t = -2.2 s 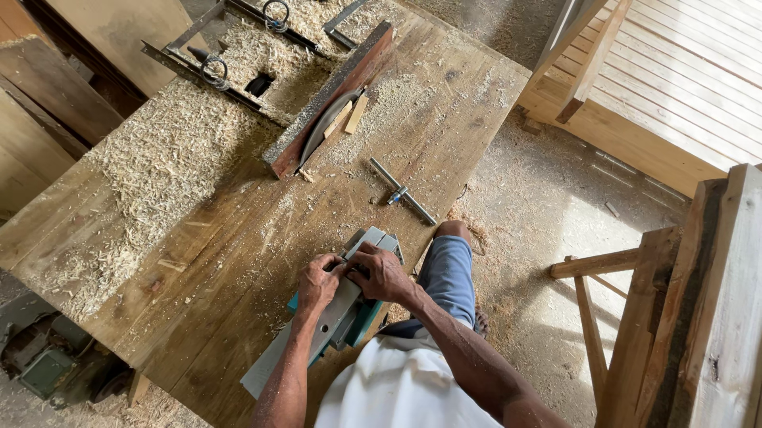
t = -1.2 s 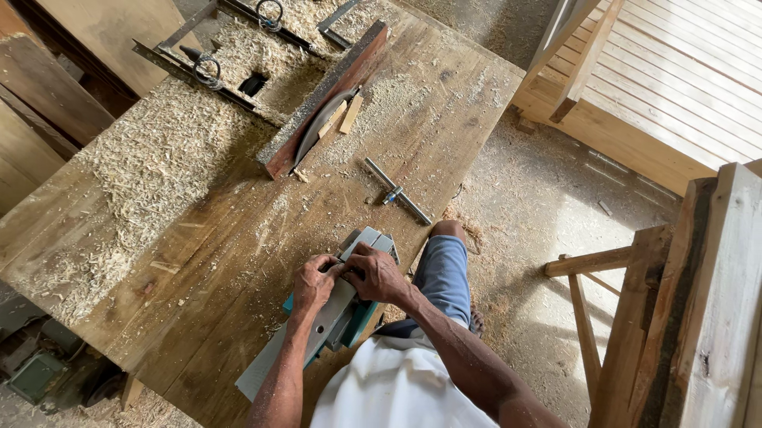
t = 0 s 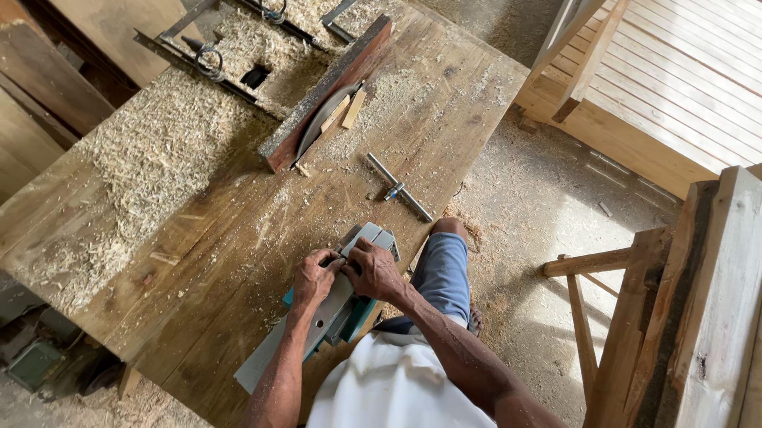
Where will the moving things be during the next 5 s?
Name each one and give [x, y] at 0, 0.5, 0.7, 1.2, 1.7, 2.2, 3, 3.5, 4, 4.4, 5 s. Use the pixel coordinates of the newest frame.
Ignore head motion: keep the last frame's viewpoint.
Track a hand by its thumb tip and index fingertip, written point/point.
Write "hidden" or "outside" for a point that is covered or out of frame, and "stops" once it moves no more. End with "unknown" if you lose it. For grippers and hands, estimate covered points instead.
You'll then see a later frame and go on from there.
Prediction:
metal planer blade holder with bolts: [344, 260] [344, 270] [345, 268] [347, 278] [344, 267] [342, 267] [351, 262] [346, 265] [354, 280] stops
left hand: [342, 260]/[336, 257] [343, 264]/[337, 260] [342, 267]/[337, 264] [343, 271]/[337, 267] [339, 267]/[333, 262] [339, 263]/[334, 259] [342, 264]/[345, 257] [335, 260]/[338, 249] [346, 269]/[343, 266] [341, 269]/[344, 269] [330, 273]/[345, 269]
right hand: [345, 268]/[353, 264] [344, 271]/[346, 265] [346, 276]/[348, 270] [359, 266]/[356, 264] [341, 274]/[352, 271] [344, 273]/[354, 270] [350, 274]/[360, 269] [350, 274]/[358, 269] [359, 283]/[365, 280] [365, 292]/[368, 288] [357, 288]/[366, 283]

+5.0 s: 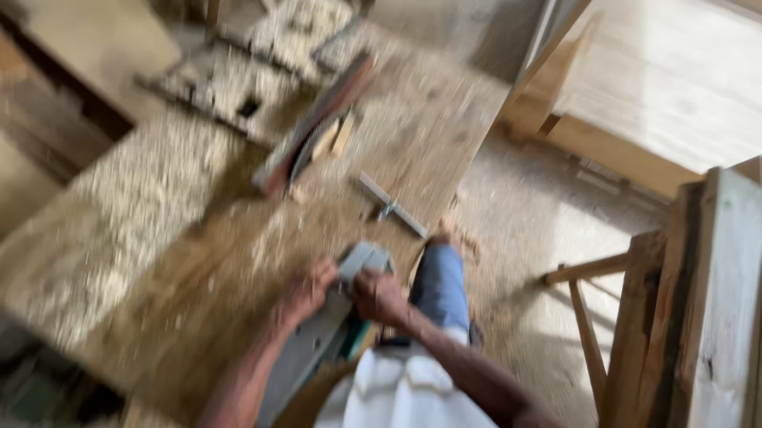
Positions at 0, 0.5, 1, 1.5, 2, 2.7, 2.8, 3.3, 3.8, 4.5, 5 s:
left hand: [321, 276]/[336, 271] [334, 277]/[334, 273] [338, 282]/[333, 282] [332, 279]/[330, 284] [341, 277]/[332, 279] [339, 277]/[333, 279] [339, 278]/[333, 279] [339, 279]/[334, 279] stops
right hand: [348, 289]/[357, 283] [349, 289]/[355, 285] [352, 294]/[356, 291] [372, 283]/[373, 281] [362, 288]/[361, 284] [360, 290]/[359, 284] [361, 290]/[359, 285] [361, 291]/[358, 286] [363, 290]/[359, 286] [359, 291]/[356, 286] [347, 294]/[351, 290]

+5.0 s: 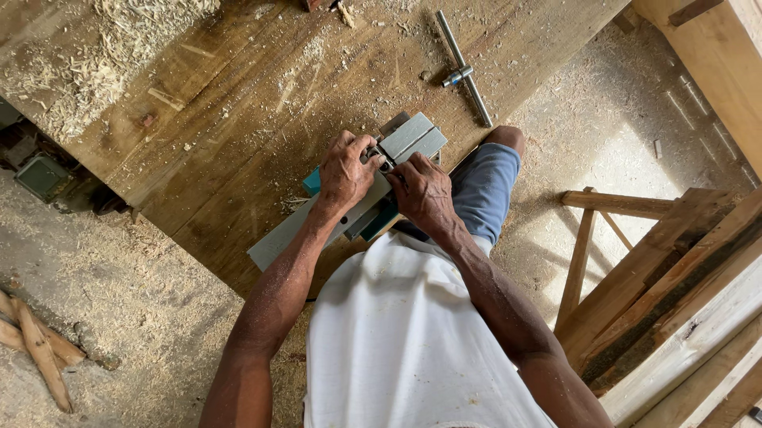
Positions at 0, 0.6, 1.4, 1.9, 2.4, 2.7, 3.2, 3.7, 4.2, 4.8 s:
metal planer blade holder with bolts: [385, 165] [387, 163] [386, 162] [386, 164] [382, 149] [388, 153] [402, 163] [405, 162] [413, 137] hidden
left hand: [383, 161]/[372, 144] [384, 160]/[373, 149] [378, 145]/[370, 146] [377, 145]/[374, 143] [381, 147]/[373, 142] [384, 152]/[380, 144] [401, 156]/[395, 154] [400, 153]/[398, 151] [394, 106]/[403, 98] outside
right hand: [390, 178]/[394, 175] [393, 177]/[396, 175] [393, 172]/[400, 170] [396, 169]/[400, 168] [385, 157]/[395, 158] [389, 159]/[397, 159] [453, 162]/[455, 164] [456, 172]/[457, 172] [529, 85]/[528, 86] [533, 11]/[536, 15]

